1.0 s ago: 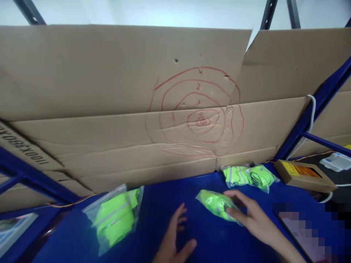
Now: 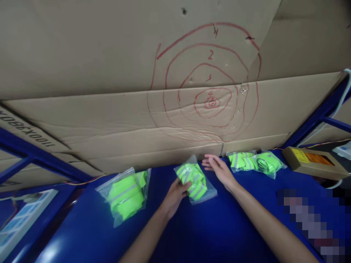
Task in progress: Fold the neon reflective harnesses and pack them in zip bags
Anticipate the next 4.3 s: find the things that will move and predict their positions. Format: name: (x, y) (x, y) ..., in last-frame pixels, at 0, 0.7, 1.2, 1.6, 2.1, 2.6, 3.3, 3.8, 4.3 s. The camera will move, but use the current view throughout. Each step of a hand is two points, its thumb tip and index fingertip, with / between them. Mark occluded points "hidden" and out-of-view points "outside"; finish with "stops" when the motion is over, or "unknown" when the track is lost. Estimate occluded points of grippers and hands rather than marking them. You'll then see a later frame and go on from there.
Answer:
neon reflective harness with black buckle: (192, 181) (184, 184) (188, 185) (187, 187) (183, 189) (184, 190) (186, 175) (188, 173) (188, 172)
clear zip bag: (195, 182) (185, 182) (187, 182) (187, 182) (183, 185) (184, 186) (187, 173) (189, 172) (191, 171)
left hand: (191, 180)/(190, 174) (179, 175)/(177, 185) (189, 180)/(189, 182) (194, 178)/(188, 181) (192, 182)/(187, 182) (187, 180)/(185, 183) (194, 191)/(187, 157) (192, 181)/(190, 157) (188, 181)/(192, 157)
right hand: (210, 155)/(205, 157) (193, 173)/(198, 181) (192, 175)/(200, 181) (186, 174)/(194, 180) (185, 175)/(190, 180) (190, 177)/(196, 180) (196, 160)/(200, 163) (194, 180)/(191, 168) (203, 172)/(196, 170)

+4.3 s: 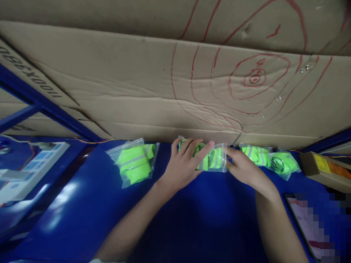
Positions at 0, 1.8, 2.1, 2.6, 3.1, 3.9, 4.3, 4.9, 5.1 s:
neon reflective harness with black buckle: (204, 156) (223, 158) (223, 164) (224, 166) (224, 179) (209, 174) (212, 175) (200, 186) (198, 185)
clear zip bag: (207, 156) (136, 140) (148, 135) (88, 194) (94, 194) (90, 205) stops
left hand: (199, 164)/(212, 142) (135, 146)/(123, 133) (141, 143)/(135, 127) (87, 182)/(57, 186) (116, 196)/(98, 178) (190, 164)/(188, 162) (202, 182)/(192, 159) (185, 165)/(185, 164) (185, 162)/(187, 165)
right hand: (218, 160)/(210, 156) (225, 151)/(223, 147) (222, 156)/(221, 151) (221, 158)/(220, 149) (230, 158)/(225, 153) (214, 183)/(208, 169) (205, 182)/(207, 168) (214, 183)/(210, 168) (203, 193)/(203, 173)

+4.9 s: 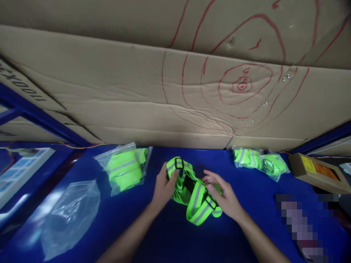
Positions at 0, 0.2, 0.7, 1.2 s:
neon reflective harness with black buckle: (192, 190) (190, 189) (190, 181) (194, 180)
left hand: (178, 169)/(177, 168) (177, 167)/(180, 169) (180, 177)/(188, 169) (195, 189)/(197, 178)
right hand: (206, 187)/(203, 172) (196, 197)/(196, 177) (219, 184)/(206, 174) (200, 190)/(199, 177)

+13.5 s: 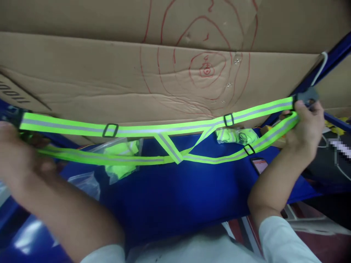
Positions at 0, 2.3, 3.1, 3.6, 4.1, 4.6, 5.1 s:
neon reflective harness with black buckle: (167, 142) (188, 197) (185, 195) (186, 202) (192, 195) (207, 154) (174, 172)
right hand: (299, 104)/(311, 101) (199, 146)/(199, 134) (203, 141)/(197, 129) (224, 141)/(205, 121) (199, 140)/(198, 141) (183, 77)/(194, 97) unknown

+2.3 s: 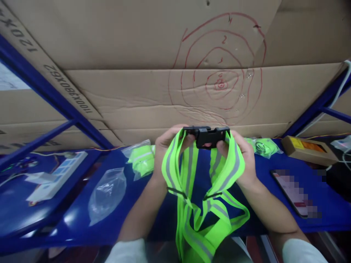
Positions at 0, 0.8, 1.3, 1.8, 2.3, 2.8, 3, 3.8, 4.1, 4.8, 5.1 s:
neon reflective harness with black buckle: (203, 186) (200, 187) (201, 192) (205, 190) (220, 153) (190, 171) (186, 177) (179, 178) (177, 175) (179, 174) (180, 174)
right hand: (213, 144)/(213, 135) (217, 142)/(212, 131) (235, 142)/(218, 125) (213, 141)/(212, 143) (202, 91)/(210, 105) unknown

